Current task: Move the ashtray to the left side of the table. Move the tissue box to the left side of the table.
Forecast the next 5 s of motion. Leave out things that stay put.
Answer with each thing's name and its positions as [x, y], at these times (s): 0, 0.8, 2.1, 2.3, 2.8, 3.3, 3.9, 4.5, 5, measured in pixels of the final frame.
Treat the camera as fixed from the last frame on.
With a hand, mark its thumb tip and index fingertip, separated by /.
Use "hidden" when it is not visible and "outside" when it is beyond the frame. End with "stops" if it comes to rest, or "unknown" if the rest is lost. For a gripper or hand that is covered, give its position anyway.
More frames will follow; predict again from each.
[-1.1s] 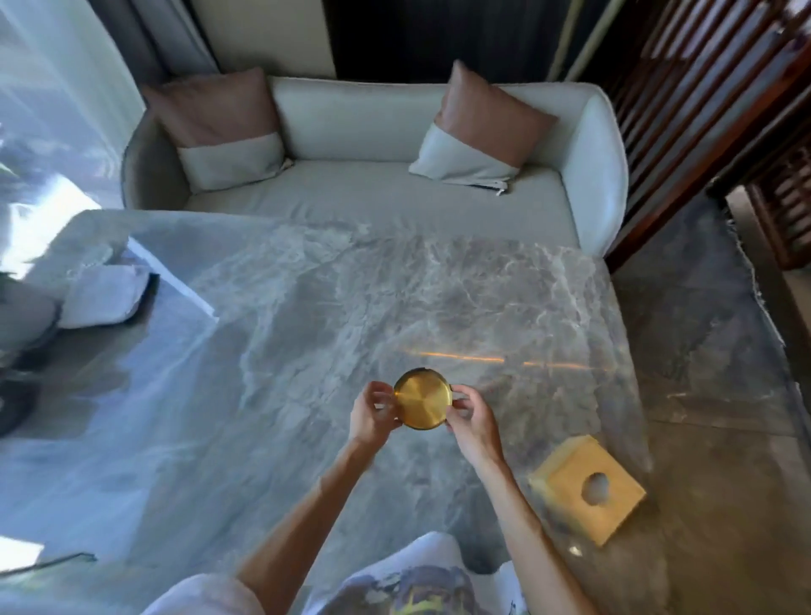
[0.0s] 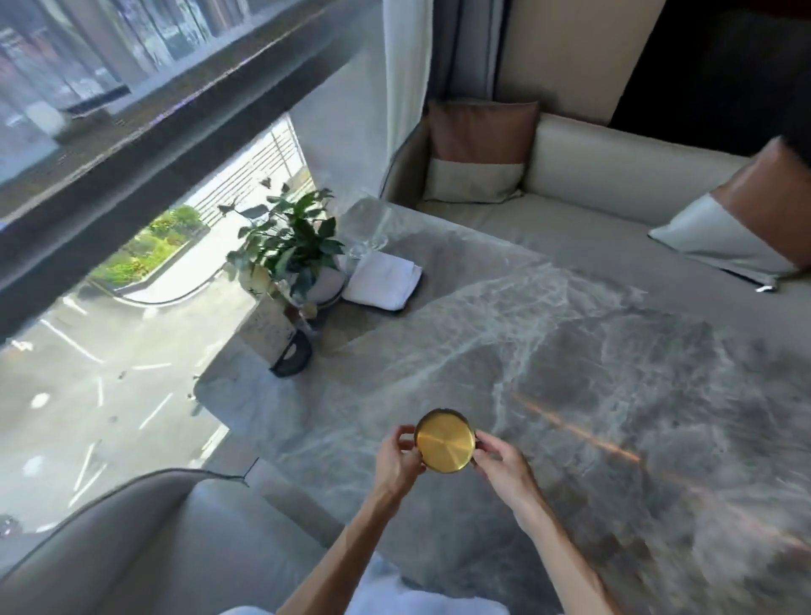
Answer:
round gold ashtray: [445, 440] [335, 366] stops
yellow tissue box: outside outside outside outside outside outside outside [565, 566] [464, 512]
left hand: [423, 453]/[424, 439] [303, 356]/[318, 355] [458, 475]/[455, 457] [539, 526]/[532, 506] outside outside outside [599, 586]/[542, 560] [464, 536]/[430, 530]
right hand: [472, 452]/[462, 432] [343, 372]/[337, 361] [553, 517]/[560, 502] [667, 604]/[669, 595] outside outside outside [588, 588]/[614, 570] [495, 536]/[509, 511]

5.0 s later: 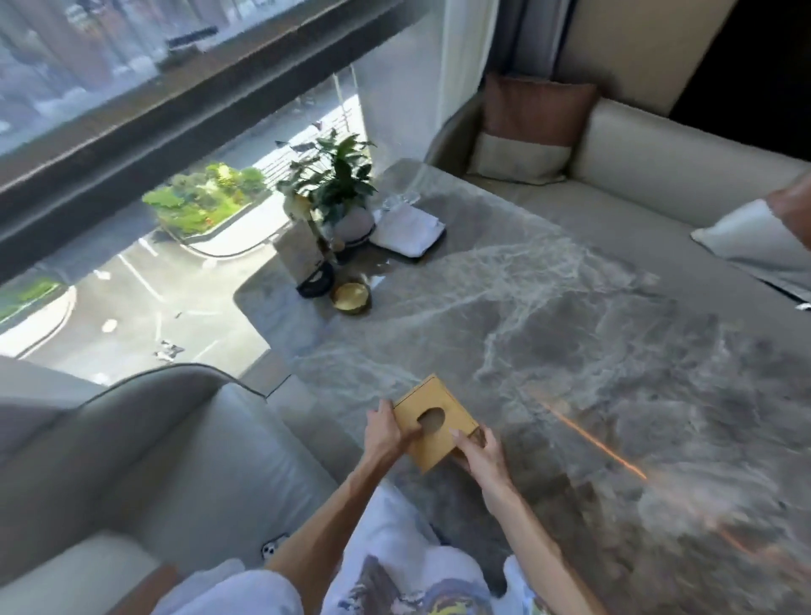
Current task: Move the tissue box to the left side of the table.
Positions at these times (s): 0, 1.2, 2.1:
yellow tissue box: [433, 422] [314, 334] [314, 328]
left hand: [423, 425]/[398, 418] [291, 320]/[288, 314] [288, 315]/[291, 286]
right hand: [450, 433]/[470, 426] [309, 329]/[328, 323] [310, 323]/[344, 305]

